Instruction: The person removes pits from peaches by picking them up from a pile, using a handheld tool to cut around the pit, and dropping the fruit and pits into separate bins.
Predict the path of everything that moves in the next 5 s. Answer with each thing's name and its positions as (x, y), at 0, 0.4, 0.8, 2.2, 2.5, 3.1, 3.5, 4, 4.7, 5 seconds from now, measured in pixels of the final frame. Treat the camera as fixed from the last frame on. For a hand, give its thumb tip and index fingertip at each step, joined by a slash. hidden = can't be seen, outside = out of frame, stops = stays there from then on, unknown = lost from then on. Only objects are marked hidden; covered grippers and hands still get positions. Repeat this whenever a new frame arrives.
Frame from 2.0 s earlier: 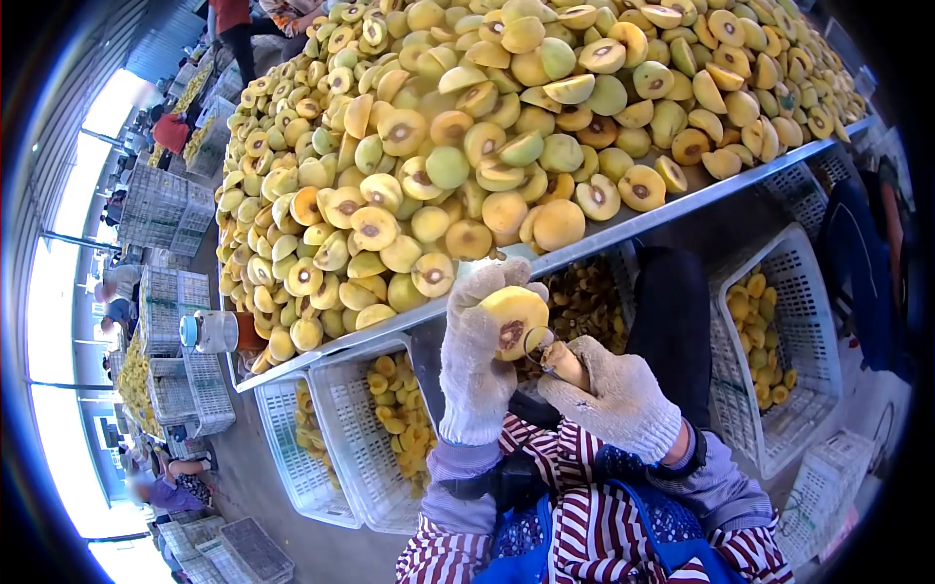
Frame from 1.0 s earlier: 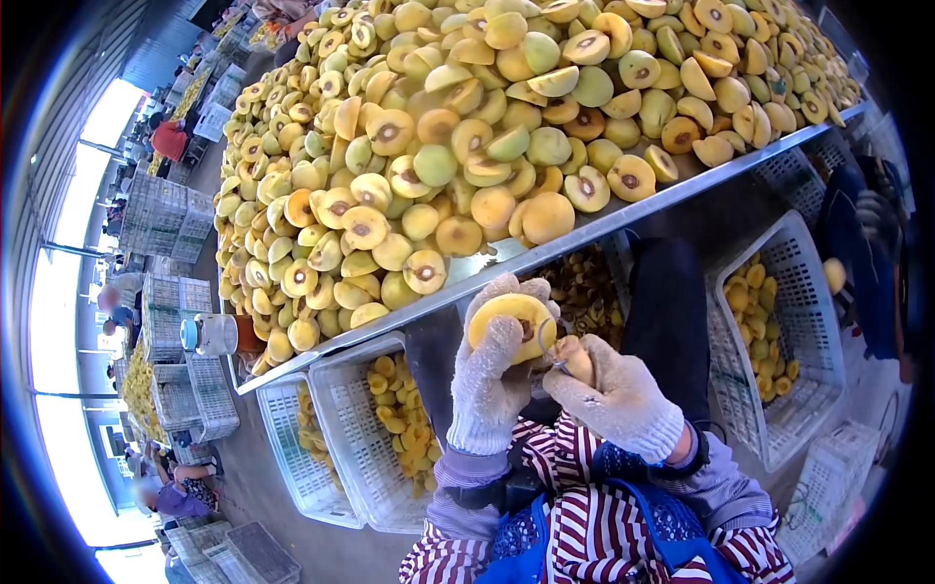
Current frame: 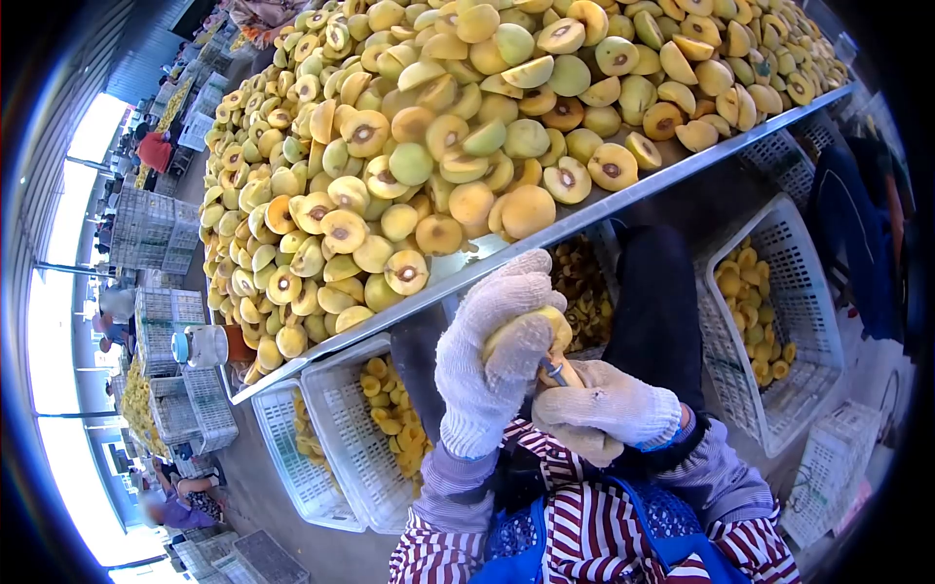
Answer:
wooden-handled loop pitting tool: (561, 374) (571, 382) (567, 371) (480, 374) (477, 372) (471, 356) (486, 346) (500, 370) (507, 368) (519, 368)
yellow peach half: (535, 336) (562, 335) (571, 324) hidden hidden hidden hidden hidden hidden hidden
pale yellow peach half: (406, 272) (406, 272) (406, 272) (406, 272) (412, 264) (413, 295) (448, 320) (471, 333) (472, 337) (479, 331)
left hand: (537, 324)/(532, 280) (574, 350)/(563, 292) (571, 313)/(561, 280) (362, 334)/(335, 321) (422, 265)/(393, 255) (390, 292)/(404, 255) (378, 313)/(424, 267) (437, 313)/(438, 274) (476, 310)/(466, 281) (512, 319)/(475, 282)
right hand: (540, 401)/(543, 425) (567, 396)/(570, 441) (562, 392)/(565, 439) (476, 417)/(490, 425) (460, 410)/(491, 418) (444, 390)/(456, 379) (458, 378)/(481, 353) (465, 402)/(486, 414) (488, 401)/(515, 432) (494, 397)/(520, 432)

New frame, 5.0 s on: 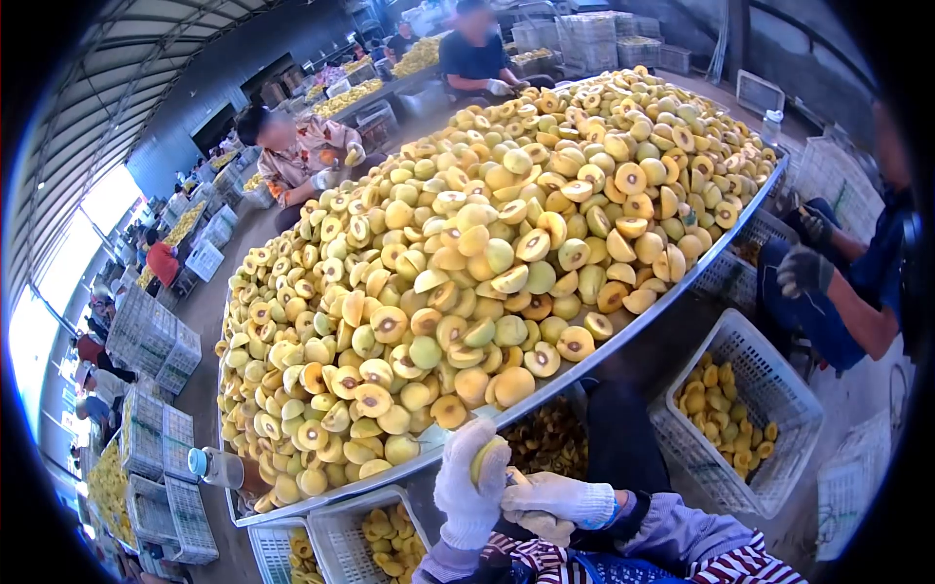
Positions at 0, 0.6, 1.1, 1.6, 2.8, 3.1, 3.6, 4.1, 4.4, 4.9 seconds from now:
wooden-handled loop pitting tool: (516, 477) (529, 470) (527, 478) (519, 488) (492, 491) (499, 477) (496, 469) (502, 476) (502, 491) (520, 492)
pale yellow peach half: (489, 460) (500, 453) (506, 457) (508, 468) hidden hidden hidden hidden hidden hidden
golden peach half: (449, 412) (449, 412) (449, 412) (449, 412) (449, 412) (458, 411) (448, 438) (477, 461) (486, 470) hidden
left hand: (509, 449)/(487, 430) (514, 439)/(497, 413) (524, 448)/(506, 422) (481, 465)/(528, 444) (448, 423)/(422, 413) (466, 417)/(440, 410) (422, 422)/(436, 407) (431, 450)/(464, 427) (457, 451)/(481, 439) (388, 470)/(380, 470)
right hand: (502, 495)/(521, 516) (517, 490)/(540, 510) (522, 489)/(538, 513) (521, 507)/(532, 525) (489, 520)/(501, 528) (492, 502)/(496, 510) (480, 493)/(482, 484) (482, 498)/(494, 487) (485, 513)/(499, 524) (514, 521)/(524, 529)

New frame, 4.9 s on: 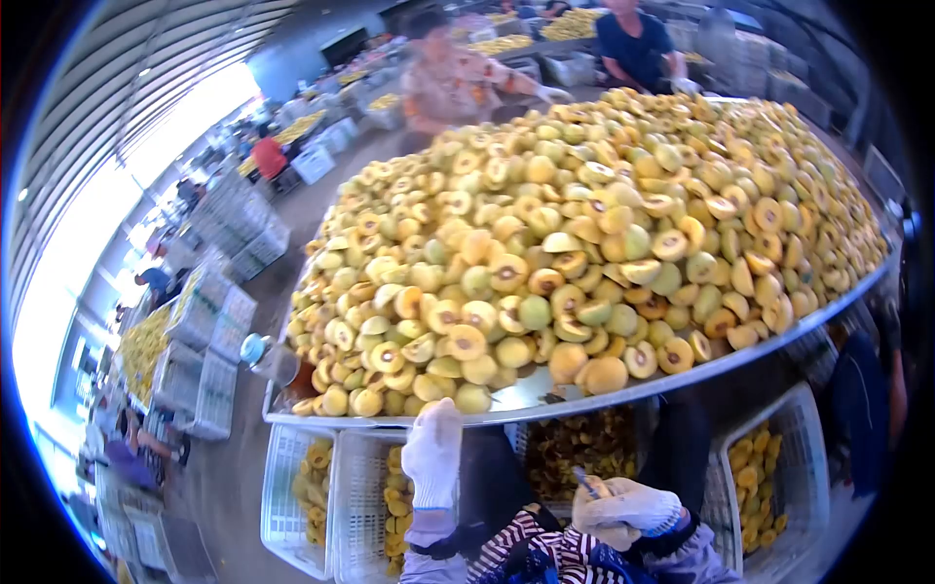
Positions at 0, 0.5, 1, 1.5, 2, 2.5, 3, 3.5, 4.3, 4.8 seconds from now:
wooden-handled loop pitting tool: (592, 485) (584, 468) (562, 469) (580, 460) (578, 463) (593, 470) (603, 487) (594, 522) (581, 478) (591, 456)
orange peach half: (567, 361) (567, 361) (560, 363) (527, 397) (559, 436) (589, 440) (597, 446) (606, 451) hidden hidden
yellow peach half: (513, 352) (513, 352) (513, 352) (513, 352) (513, 352) (513, 352) (513, 352) (513, 352) (513, 348) (542, 403)
left hand: (460, 418)/(451, 415) (578, 383)/(548, 348) (572, 379)/(549, 347) (520, 393)/(526, 371) (534, 420)/(555, 399) (575, 448)/(580, 412) (618, 462)/(624, 437) (583, 406)/(629, 417) (526, 382)/(525, 355) (548, 379)/(561, 375)
right hand: (575, 512)/(577, 523) (571, 486)/(573, 498) (552, 487)/(554, 499) (558, 483)/(566, 487) (556, 480)/(560, 456) (570, 484)/(566, 490) (588, 499)/(585, 525) (582, 544)/(576, 550) (565, 499)/(566, 503) (571, 471)/(568, 465)

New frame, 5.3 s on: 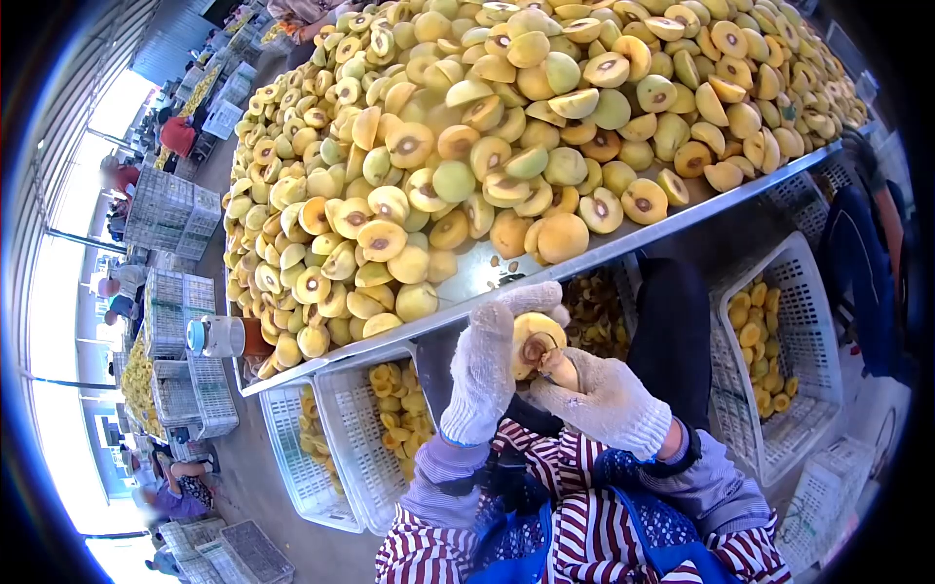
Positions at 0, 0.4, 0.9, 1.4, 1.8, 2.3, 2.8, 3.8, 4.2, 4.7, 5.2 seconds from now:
wooden-handled loop pitting tool: (557, 366) (565, 383) (581, 400) (576, 409) (579, 407) (556, 375) (540, 380) (567, 363) (576, 388) (588, 398) (583, 430)
yellow peach half: (536, 343) (557, 353) (571, 365) (587, 378) hidden hidden hidden hidden hidden hidden hidden
large orange peach half: (562, 238) (562, 238) (562, 238) (562, 238) (562, 238) (562, 238) (562, 238) (538, 343) (563, 347) (577, 365) (583, 385)
left hand: (484, 306)/(547, 294) (565, 316)/(576, 298) (592, 344)/(594, 326) (563, 339)/(597, 344) (390, 326)/(377, 318) (528, 256)/(505, 230) (530, 264)/(509, 235) (512, 333)/(533, 275) (568, 330)/(570, 299) (556, 374)/(580, 303) (592, 408)/(579, 339)
right hand: (532, 391)/(538, 374) (540, 403)/(542, 406) (556, 429)/(573, 454) (580, 443)/(575, 470) (575, 446)/(583, 462) (545, 415)/(570, 429) (531, 418)/(551, 431) (544, 390)/(550, 371) (547, 411)/(558, 428) (577, 432)/(589, 455) (572, 453)/(589, 484)

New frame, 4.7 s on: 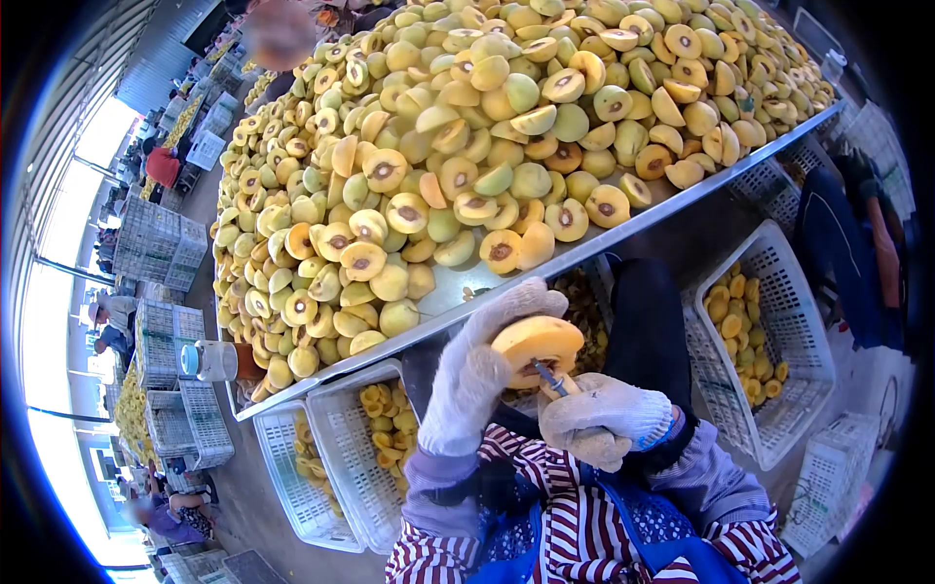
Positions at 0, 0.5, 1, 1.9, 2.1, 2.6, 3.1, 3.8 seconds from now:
wooden-handled loop pitting tool: (555, 384) (555, 415) (565, 419) (563, 338) (579, 328) (557, 364) (550, 377) (555, 377)
large orange peach half: (538, 350) (547, 371) (382, 369) hidden hidden hidden hidden hidden
pale yellow-green peach half: (454, 248) (454, 248) (454, 248) (474, 291) (528, 334) (492, 346) (511, 355) (543, 373)
left hand: (513, 354)/(536, 295) (554, 388)/(539, 329) (350, 365)/(362, 342) (493, 326)/(465, 284) (534, 378)/(530, 331) (452, 339)/(470, 299) (466, 356)/(496, 304) (533, 354)/(540, 333)
right hand: (547, 416)/(563, 438) (546, 437)/(567, 467) (561, 457)/(573, 470) (547, 368)/(545, 382) (556, 345)/(557, 337) (535, 393)/(540, 375) (529, 405)/(543, 386) (533, 396)/(544, 365)

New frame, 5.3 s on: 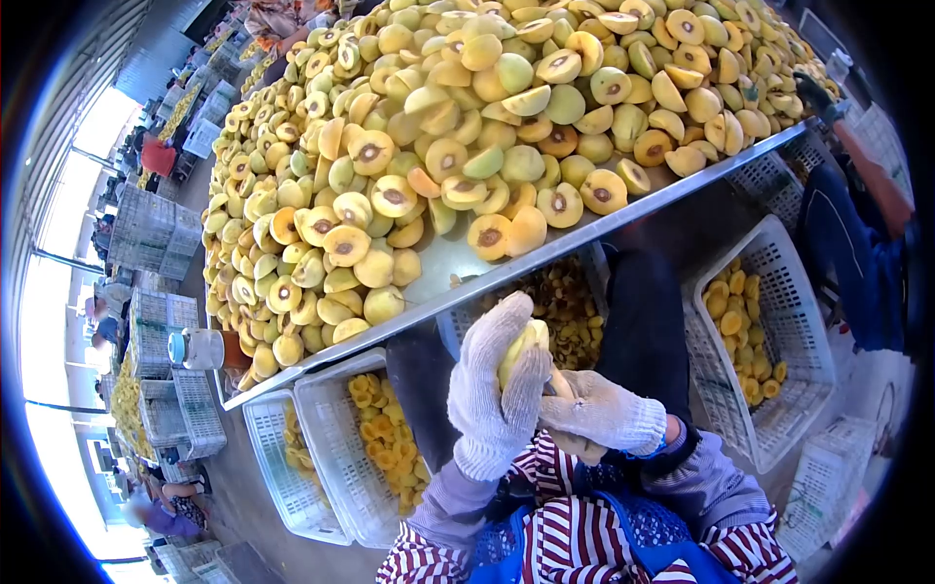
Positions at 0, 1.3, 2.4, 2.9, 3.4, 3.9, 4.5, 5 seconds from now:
wooden-handled loop pitting tool: (557, 383) (560, 400) (543, 341) (524, 344) (534, 371) (531, 398) (511, 375) (523, 351)
pale yellow-green peach half: (524, 355) (572, 368) hidden hidden hidden hidden hidden hidden
orange peach half: (491, 237) (491, 237) (474, 246) (494, 310) (527, 328) (499, 342) hidden hidden
greenish peach half: (441, 215) (441, 215) (441, 215) (441, 215) (441, 215) (441, 215) (434, 211) (479, 297)
left hand: (538, 350)/(515, 310) (530, 330)/(577, 312) (481, 243)/(473, 229) (448, 295)/(487, 267) (517, 307)/(527, 288) (457, 280)/(531, 292) (471, 242)/(438, 212) (486, 303)/(465, 266)
right hand: (528, 407)/(533, 416) (561, 425)/(569, 459) (520, 371)/(529, 380) (498, 367)/(506, 339) (507, 406)/(523, 427) (520, 432)/(530, 456) (492, 412)/(506, 418) (504, 370)/(529, 354)

